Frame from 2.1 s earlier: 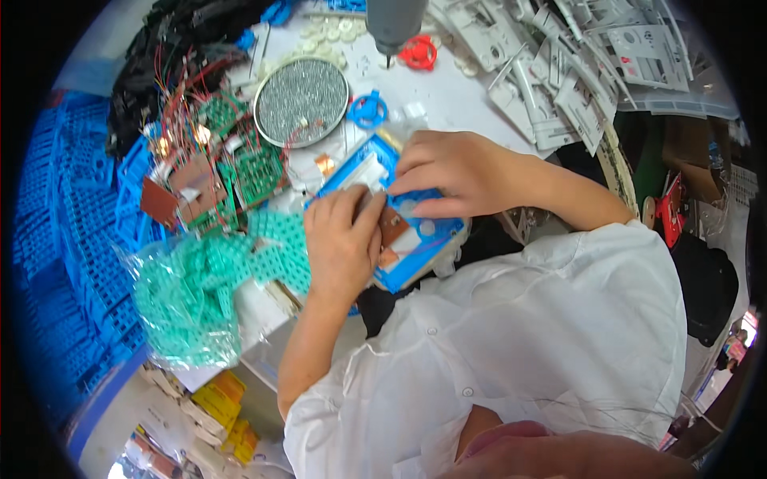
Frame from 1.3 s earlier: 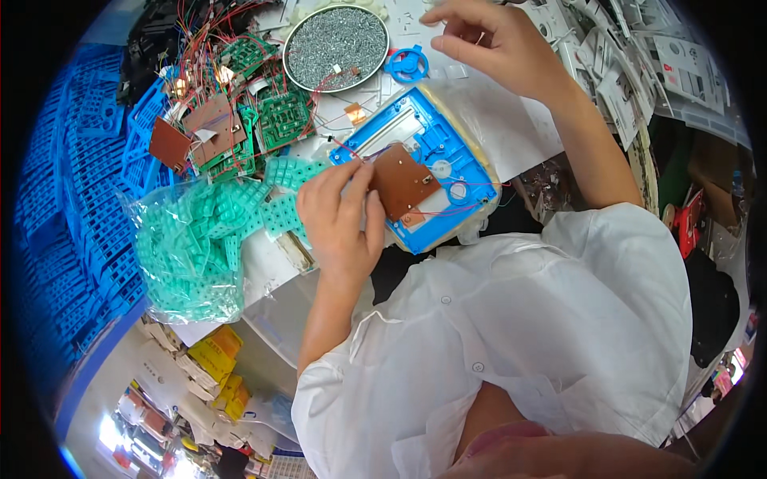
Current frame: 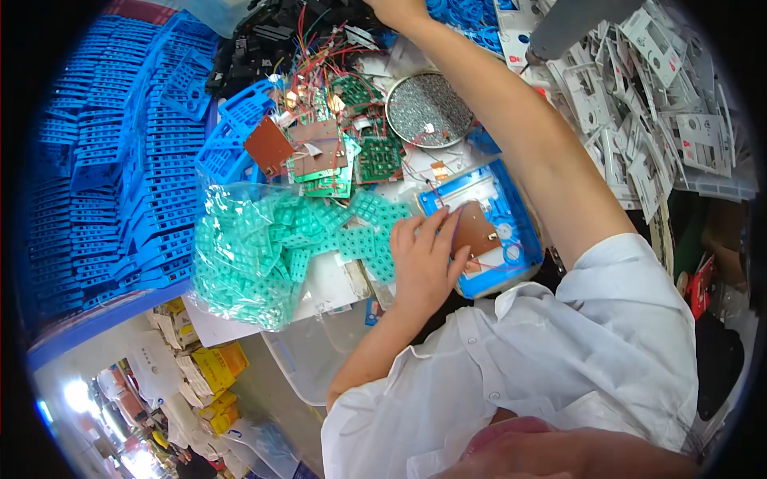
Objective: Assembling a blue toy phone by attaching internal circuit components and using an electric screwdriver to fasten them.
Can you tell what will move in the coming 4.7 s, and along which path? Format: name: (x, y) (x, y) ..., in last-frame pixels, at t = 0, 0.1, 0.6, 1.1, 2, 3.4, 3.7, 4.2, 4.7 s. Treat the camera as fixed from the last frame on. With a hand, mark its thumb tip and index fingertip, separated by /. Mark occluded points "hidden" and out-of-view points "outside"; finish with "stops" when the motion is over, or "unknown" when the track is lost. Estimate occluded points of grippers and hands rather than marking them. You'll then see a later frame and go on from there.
black plastic insert: hidden (375, 17) (510, 190) (488, 218) stops
small wired switch: hidden hidden hidden (448, 193) (456, 204) (459, 205) stops
left hand: (460, 251)/(453, 215) (459, 250)/(453, 216) (418, 201)/(406, 203) (448, 202)/(443, 195) (460, 213)/(450, 210) (451, 212)/(452, 207) stops
right hand: outside (366, 2)/outside (504, 209)/(499, 151) (489, 229)/(493, 197) (470, 203)/(466, 194) (497, 241)/(476, 196) (492, 241)/(470, 190) (502, 237)/(481, 186) (505, 227)/(488, 199)

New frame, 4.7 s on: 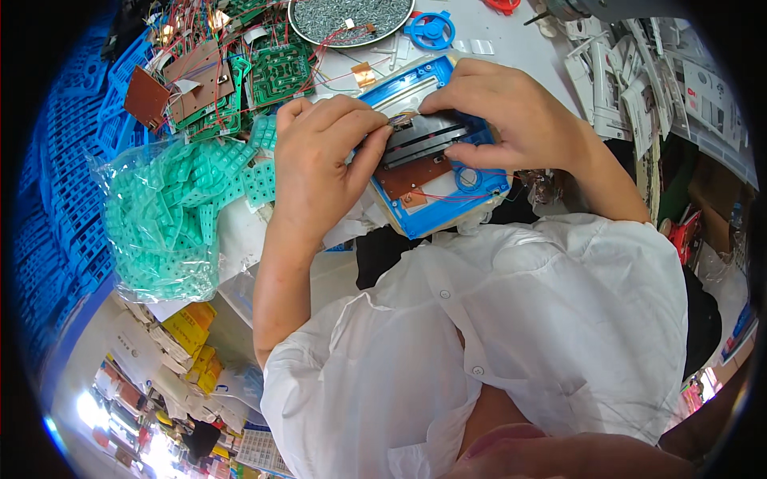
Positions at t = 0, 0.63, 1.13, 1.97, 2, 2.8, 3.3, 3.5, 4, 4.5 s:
black plastic insert: (429, 138) (423, 147) (423, 145) (419, 158) (419, 158) (425, 162) (428, 159) (428, 159) (428, 159) (422, 161)
gray electric screwdriver: (599, 7) (599, 7) (599, 7) (599, 7) (599, 7) (608, 10) (613, 11) (616, 12) (641, 102) (583, 118)
small wired switch: (400, 121) (408, 134) (413, 135) hidden hidden (417, 147) stops
left hand: (384, 132)/(381, 126) (384, 144)/(384, 135) (385, 142)/(384, 133) (386, 150)/(395, 141) (387, 146)/(393, 137) outside outside/(355, 3) (391, 82)/(400, 71) (411, 153)/(410, 143) (413, 181)/(391, 147)
right hand: (460, 146)/(434, 109) (451, 159)/(429, 122) (452, 161)/(428, 120) (454, 163)/(418, 138) (453, 163)/(417, 138) (459, 179)/(428, 125) unknown

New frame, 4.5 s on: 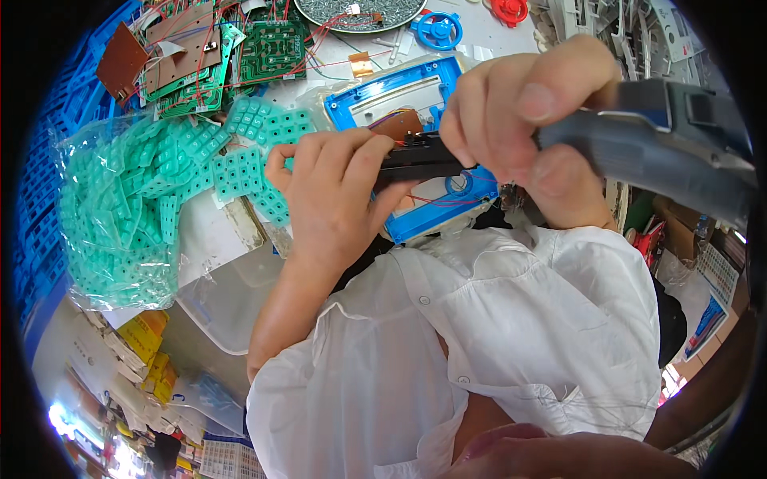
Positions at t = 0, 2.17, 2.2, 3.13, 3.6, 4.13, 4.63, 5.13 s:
black plastic insert: (416, 160) (414, 87) (415, 84) (401, 92) (398, 89) (395, 95) stops
gray electric screwdriver: (641, 144) hidden hidden hidden hidden hidden (569, 18) (650, 74)
left hand: (403, 180)/(389, 142) (387, 170)/(387, 138) (388, 169)/(388, 138) (388, 165)/(379, 104) (386, 159)/(382, 105) outside (398, 4)/outside (441, 120)/(429, 111)
right hand: (568, 217)/(545, 106) (452, 101)/(420, 66) (450, 101)/(420, 67) (443, 105)/(427, 73) (444, 97)/(427, 67) unknown

